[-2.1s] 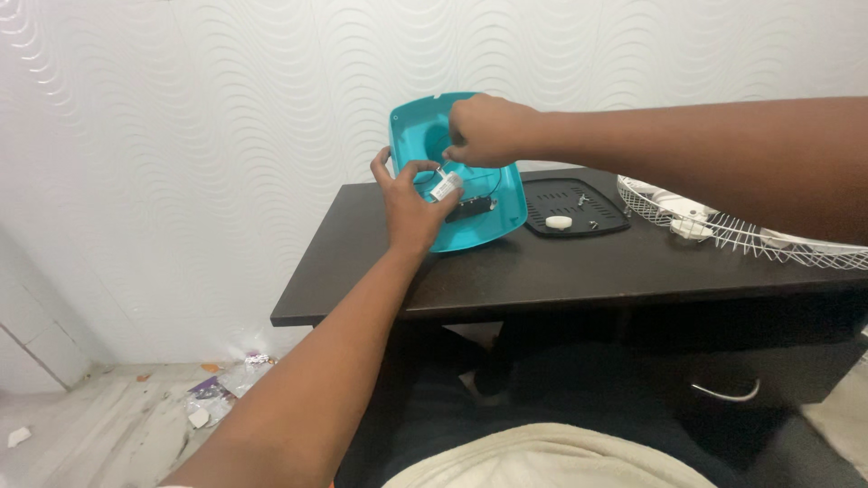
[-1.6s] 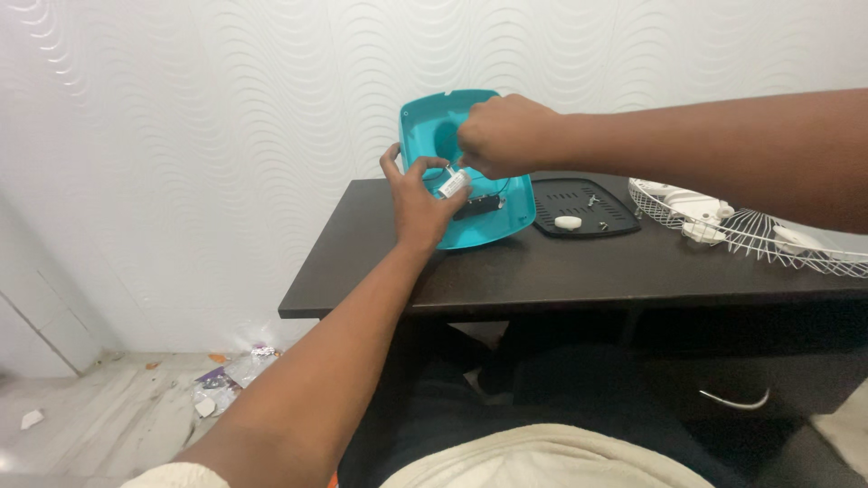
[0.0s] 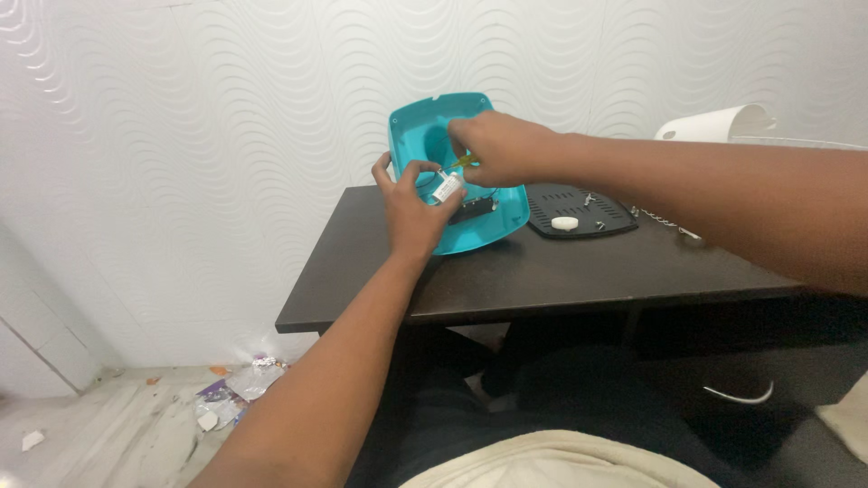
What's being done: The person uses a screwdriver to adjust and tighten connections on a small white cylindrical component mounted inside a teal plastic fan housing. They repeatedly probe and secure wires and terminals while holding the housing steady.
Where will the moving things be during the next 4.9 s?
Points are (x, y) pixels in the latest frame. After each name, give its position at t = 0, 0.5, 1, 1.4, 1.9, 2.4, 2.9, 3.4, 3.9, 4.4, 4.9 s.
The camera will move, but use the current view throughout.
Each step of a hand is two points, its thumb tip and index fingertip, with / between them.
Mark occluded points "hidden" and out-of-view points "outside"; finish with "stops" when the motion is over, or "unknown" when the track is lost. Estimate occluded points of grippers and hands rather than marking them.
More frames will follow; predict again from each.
white cylindrical capacitor: (446, 187) (442, 193) (460, 191) (463, 199) stops
yellow-handled screwdriver: (464, 161) (499, 170) (532, 179) (589, 182) (595, 185) (611, 179) (638, 186) (617, 208) stops
left hand: (462, 194)/(436, 172) (460, 194)/(432, 175) (458, 193)/(409, 145) (422, 189)/(386, 156) (408, 186)/(392, 168) (409, 190)/(386, 174) (439, 194)/(409, 148) (551, 268)/(571, 238) (578, 234)/(581, 206) (594, 241)/(580, 193) (587, 231)/(577, 197)
right hand: (466, 177)/(465, 153) (463, 180)/(476, 175) (532, 183)/(535, 182) (592, 190)/(596, 191) (595, 191)/(599, 195) (607, 185)/(605, 194) (620, 192)/(626, 191) (610, 223)/(611, 213) (603, 224)/(613, 217) (614, 218)/(615, 210) (601, 213)/(597, 209)

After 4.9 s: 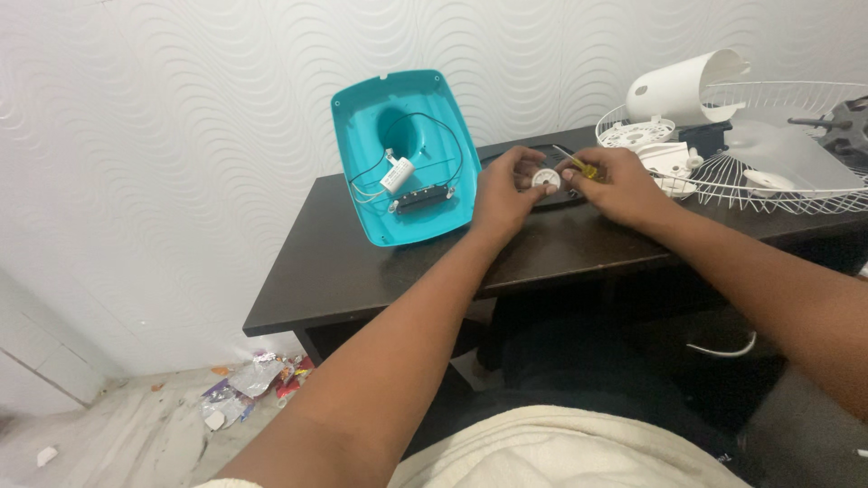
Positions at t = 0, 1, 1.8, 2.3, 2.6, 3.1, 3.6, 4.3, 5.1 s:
yellow-handled screwdriver: (580, 164) (610, 140) (620, 192) (574, 169) (570, 171) (643, 116) (639, 142) (605, 158) (634, 160)
round white knob: (545, 180) (577, 144) (600, 209) (602, 210) (602, 210) (602, 210) (606, 213) (578, 178) (600, 161)
left hand: (554, 194)/(542, 161) (550, 202)/(554, 187) (535, 196)/(536, 188) (532, 204)/(536, 179) (532, 204)/(535, 181) (600, 234)/(587, 202) (608, 233)/(595, 208) (589, 193)/(569, 171) (592, 187)/(579, 168)
right hand: (566, 175)/(564, 171) (587, 145)/(585, 141) (607, 218)/(612, 200) (565, 202)/(580, 189) (565, 202)/(574, 189) (606, 158)/(610, 146) (605, 178)/(607, 167) (591, 179)/(585, 173) (631, 175)/(613, 157)

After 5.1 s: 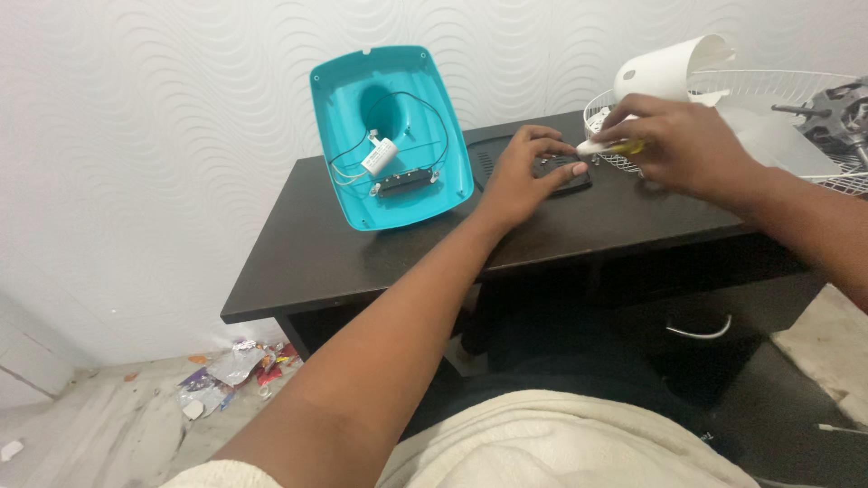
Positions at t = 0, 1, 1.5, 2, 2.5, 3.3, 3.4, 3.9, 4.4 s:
yellow-handled screwdriver: (624, 146) (717, 140) (719, 125) (571, 161) (599, 94) (604, 119) (605, 109) (539, 143) (536, 143)
round white knob: (590, 148) hidden hidden hidden (702, 172) (702, 172) (702, 172) hidden hidden
left hand: (582, 173)/(570, 154) (545, 170)/(544, 151) (537, 174)/(540, 155) (536, 184)/(534, 168) (534, 185)/(532, 164) (532, 185)/(531, 162) (532, 186)/(531, 163) (533, 184)/(532, 170) (533, 184)/(532, 172)
right hand: (621, 161)/(604, 143) (718, 172)/(719, 156) (708, 163)/(715, 149) (575, 180)/(577, 167) (591, 123)/(590, 114) (617, 145)/(607, 128) (612, 126)/(609, 112) (559, 158)/(546, 144) (558, 158)/(551, 150)

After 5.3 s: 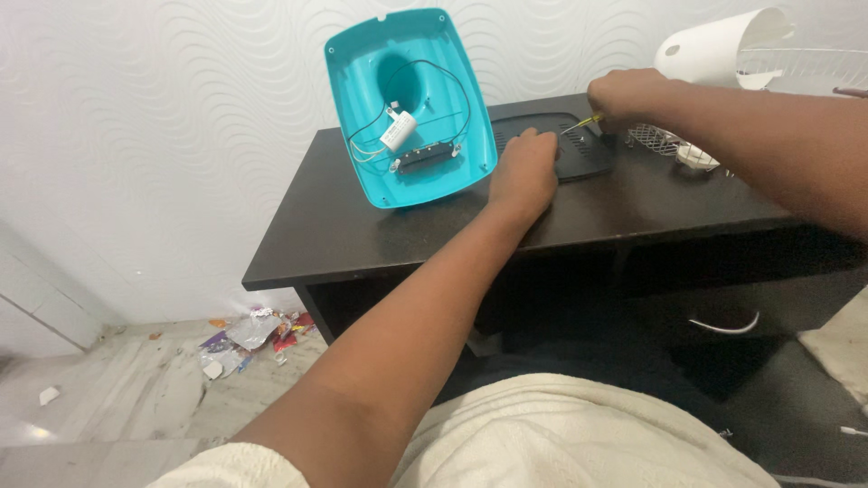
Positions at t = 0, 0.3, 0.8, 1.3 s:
yellow-handled screwdriver: (587, 122) (588, 124) (568, 106) (572, 130)
right hand: (612, 127)/(612, 122) (617, 138)/(603, 131) (581, 129)/(574, 126) (579, 139)/(572, 124)

